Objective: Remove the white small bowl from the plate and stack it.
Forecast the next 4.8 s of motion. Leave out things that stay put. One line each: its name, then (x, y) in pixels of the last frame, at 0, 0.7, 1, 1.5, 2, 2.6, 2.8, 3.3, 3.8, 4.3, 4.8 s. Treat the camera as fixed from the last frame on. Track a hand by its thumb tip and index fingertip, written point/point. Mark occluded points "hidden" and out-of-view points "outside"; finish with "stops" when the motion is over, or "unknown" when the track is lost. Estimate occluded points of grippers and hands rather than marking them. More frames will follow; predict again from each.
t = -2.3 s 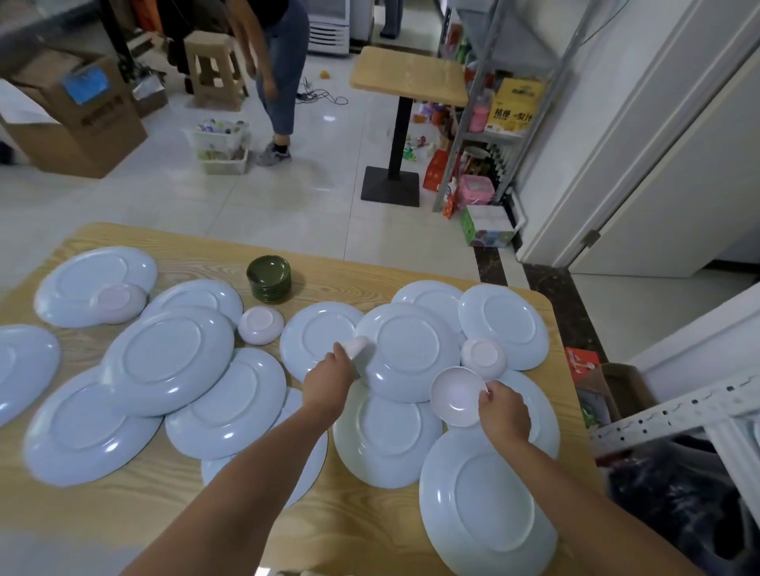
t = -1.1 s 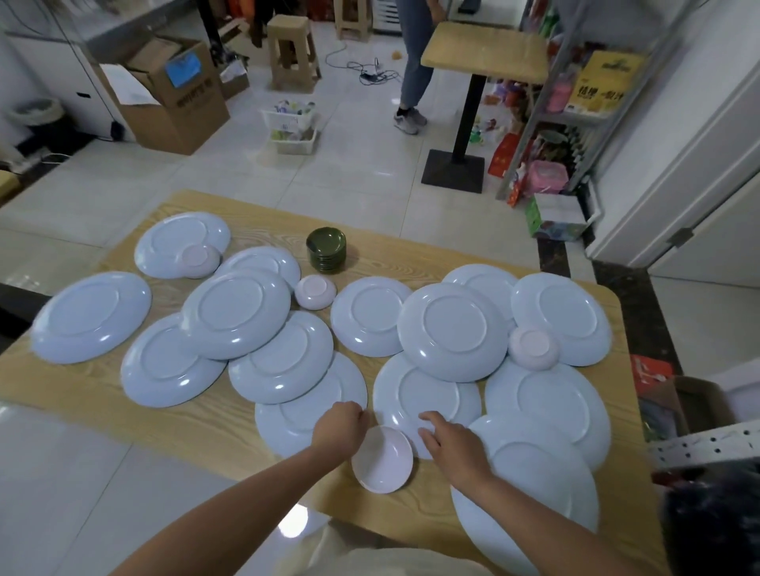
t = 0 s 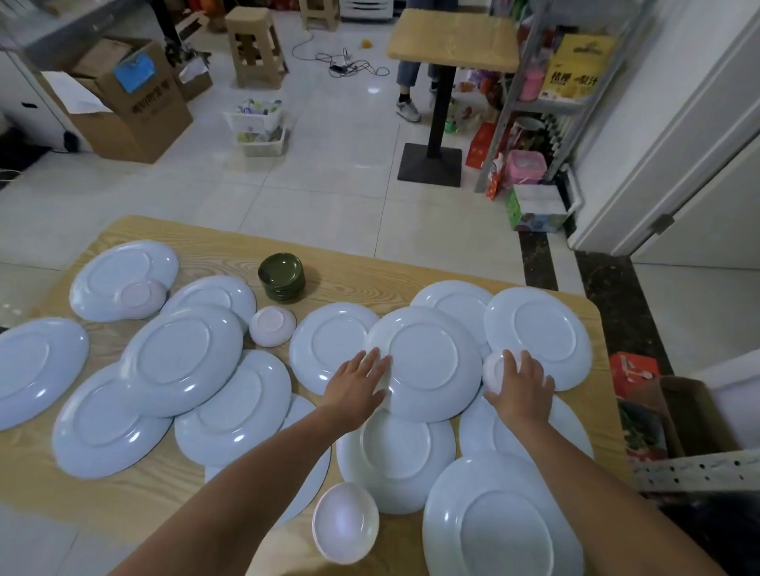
small white bowl: (499, 372) (498, 391) (498, 400) (493, 397) (502, 392) (382, 487) (363, 505) (352, 523) stops
small white bowl: (272, 325) (272, 325) (272, 325) (272, 325) (272, 325) (272, 325) (272, 325) (273, 323) (277, 324) (270, 310) (350, 482)
left hand: (385, 386)/(386, 350) (366, 389)/(366, 356) (346, 403)/(343, 369) (315, 429)/(307, 392) (296, 424)/(288, 386) (260, 362)/(257, 329) (256, 346)/(258, 316) (266, 343)/(269, 311) (267, 338)/(271, 314) (250, 318)/(256, 306) (309, 462)/(327, 468)
right hand: (485, 386)/(508, 349) (520, 456)/(508, 402) (483, 423)/(496, 389) (491, 427)/(486, 388) (527, 400)/(519, 385) (399, 479)/(412, 501) (375, 498)/(382, 509) (375, 511)/(384, 538) (380, 514)/(383, 545) (381, 507)/(382, 542) (396, 483)/(382, 522)

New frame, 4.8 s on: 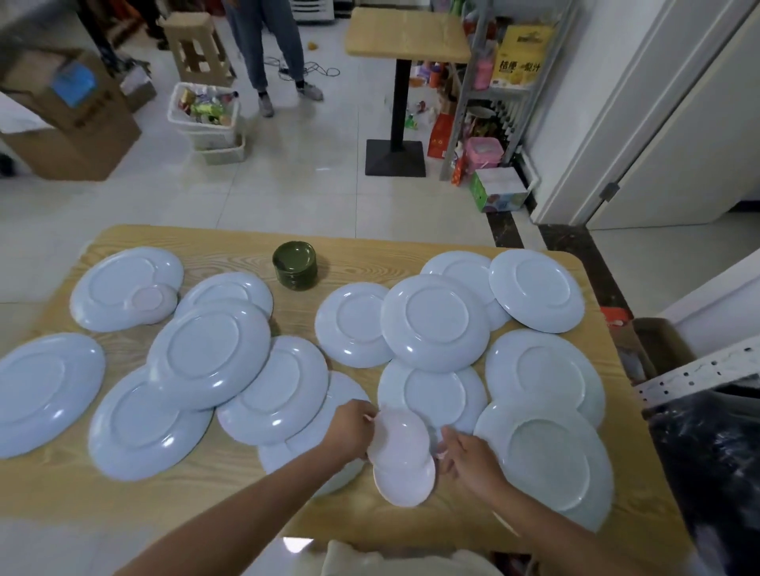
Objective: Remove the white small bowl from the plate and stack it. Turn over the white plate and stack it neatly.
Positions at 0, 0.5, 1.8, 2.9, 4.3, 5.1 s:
small white bowl: (398, 438) (405, 466) stops
large white plate: (208, 354) (208, 354) (214, 347) (190, 308) (108, 525) (139, 453)
left hand: (364, 421)/(380, 424) (339, 422)/(332, 438) (141, 425)/(179, 377) (107, 340)/(111, 333) outside (80, 507)/(82, 503)
right hand: (444, 428)/(438, 463) (414, 397)/(428, 422) (247, 354)/(256, 325) (240, 324)/(240, 321) (164, 494)/(169, 490) (193, 444)/(201, 447)

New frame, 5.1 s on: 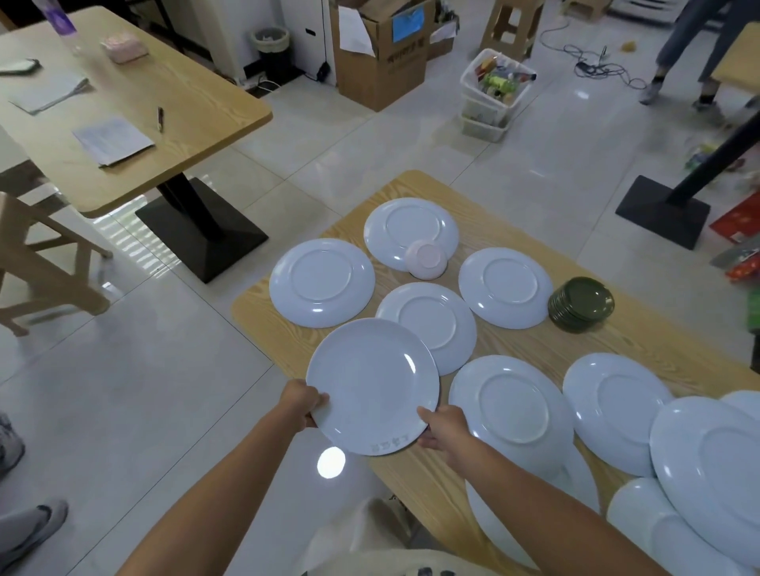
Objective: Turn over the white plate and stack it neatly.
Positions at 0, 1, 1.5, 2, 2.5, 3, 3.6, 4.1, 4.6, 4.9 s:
white plate: (512, 413) (512, 413) (512, 413) (515, 414) (525, 414) (548, 378) (511, 380) (523, 376) stops
left hand: (323, 399)/(320, 393) (325, 396)/(320, 392) (347, 383)/(321, 371) (468, 423)/(500, 397) (482, 427)/(507, 393) (486, 347)/(489, 358) (460, 363)/(470, 359) (475, 378)/(486, 371) (420, 317)/(428, 305) (345, 314)/(332, 281)
right hand: (415, 412)/(417, 418) (427, 434)/(421, 430) (456, 434)/(463, 451) (543, 494)/(526, 427) (559, 478)/(546, 430) (606, 404)/(604, 416) (567, 412)/(562, 423) (569, 421)/(562, 417) (543, 379)/(549, 364) (445, 338)/(444, 317)

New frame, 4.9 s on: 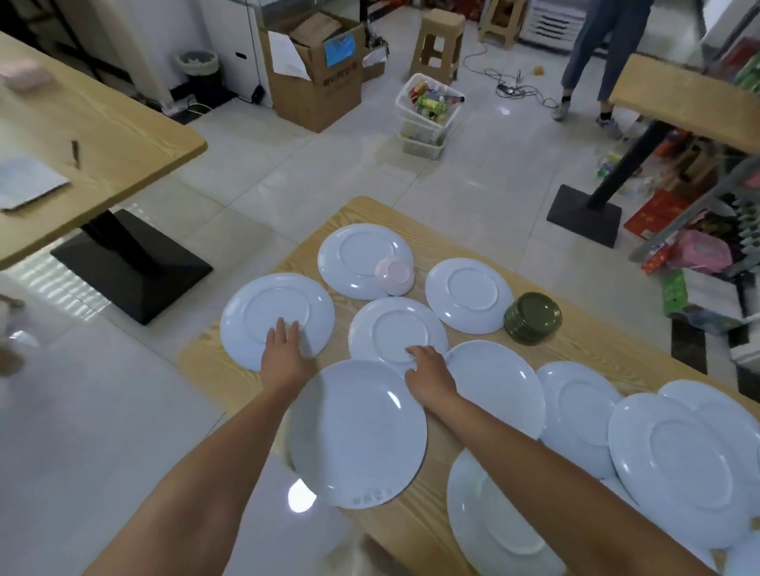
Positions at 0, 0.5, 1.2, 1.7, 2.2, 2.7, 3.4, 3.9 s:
large white plate: (277, 319) (267, 347) (263, 361) (239, 346) (296, 350) (360, 439) (363, 439) (358, 451)
left hand: (308, 354)/(290, 321) (265, 412)/(276, 359) (242, 416)/(273, 369) (214, 381)/(234, 339) (220, 341)/(218, 346) (298, 398)/(280, 417) (330, 354)/(319, 368) (358, 324)/(356, 323)
right hand: (413, 368)/(409, 346) (349, 381)/(344, 360) (368, 396)/(366, 367) (338, 425)/(360, 391) (348, 365)/(358, 365) (413, 462)/(421, 484) (438, 425)/(441, 441) (417, 361)/(419, 359)

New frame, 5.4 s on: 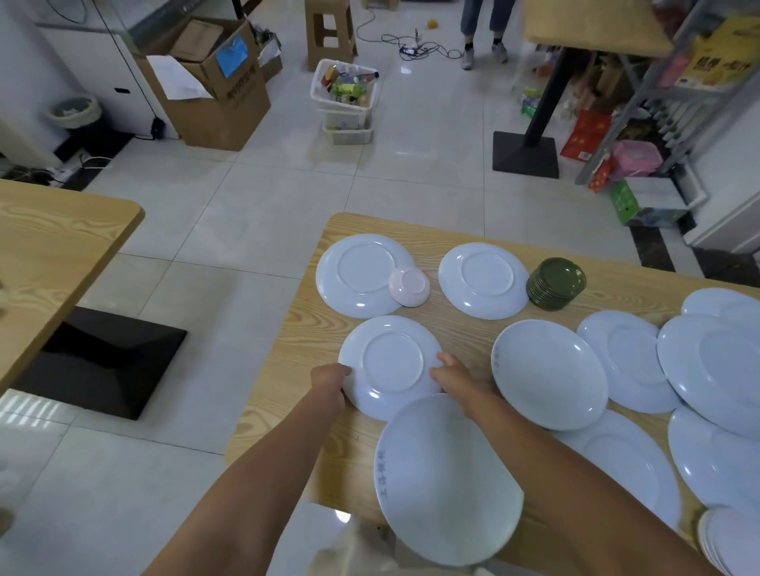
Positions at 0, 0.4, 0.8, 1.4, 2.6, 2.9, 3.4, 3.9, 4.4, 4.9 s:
white plate: (391, 366) (365, 368) (360, 351) (456, 368) (550, 375) stops
white plate: (365, 274) (365, 274) (365, 274) (365, 274) (365, 274) (365, 274) (365, 274) (364, 273) (365, 274) (359, 301)
left hand: (352, 375)/(345, 371) (331, 371)/(327, 374) (326, 353)/(301, 346) (395, 356)/(401, 360) (495, 374)/(497, 385) (464, 367)/(469, 379) (328, 345)/(321, 318) (329, 317)/(347, 279) (334, 312)/(354, 279) (338, 332)/(355, 309)
right hand: (433, 372)/(436, 351) (396, 386)/(406, 353) (413, 375)/(402, 335) (519, 363)/(524, 388) (604, 402)/(613, 392) (596, 376)/(612, 368) (415, 333)/(418, 324) (374, 318)/(374, 292) (375, 314)/(372, 286) (382, 338)/(370, 311)

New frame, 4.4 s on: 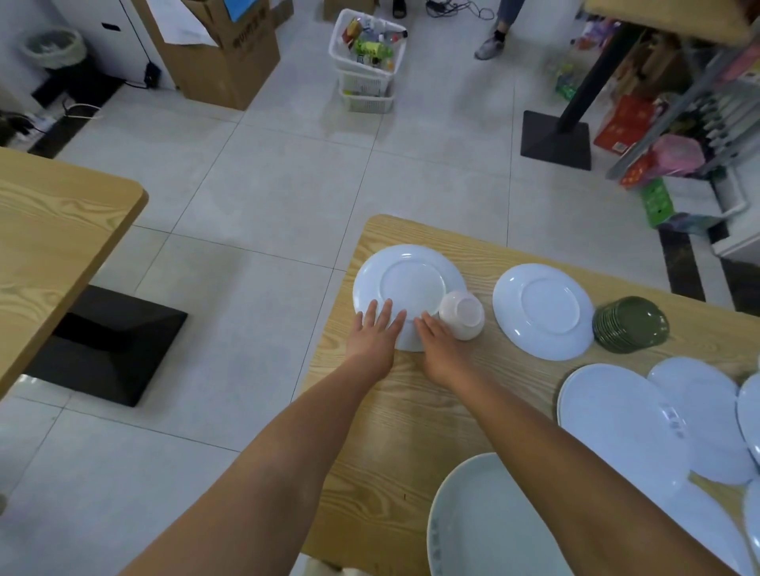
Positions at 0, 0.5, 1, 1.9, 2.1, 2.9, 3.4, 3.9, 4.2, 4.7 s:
small white bowl: (461, 315) (461, 315) (458, 334) (478, 321) (502, 353) (752, 532) outside outside outside outside
white plate: (410, 295) (402, 327) (402, 345) (412, 353) (419, 357) (476, 390) (474, 389) (476, 391) (476, 390) (483, 398)
left hand: (377, 343)/(401, 304) (382, 369)/(401, 341) (393, 357)/(339, 340) (399, 369)/(349, 347) (405, 373)/(355, 349) (469, 418)/(425, 382) (476, 427)/(437, 399) (482, 444)/(443, 414) (469, 430)/(437, 402) (433, 415)/(431, 388)
right hand: (424, 347)/(419, 312) (431, 378)/(418, 344) (457, 362)/(476, 324) (480, 338)/(488, 340) (534, 358)/(529, 363) outside outside outside outside (563, 437)/(556, 426)

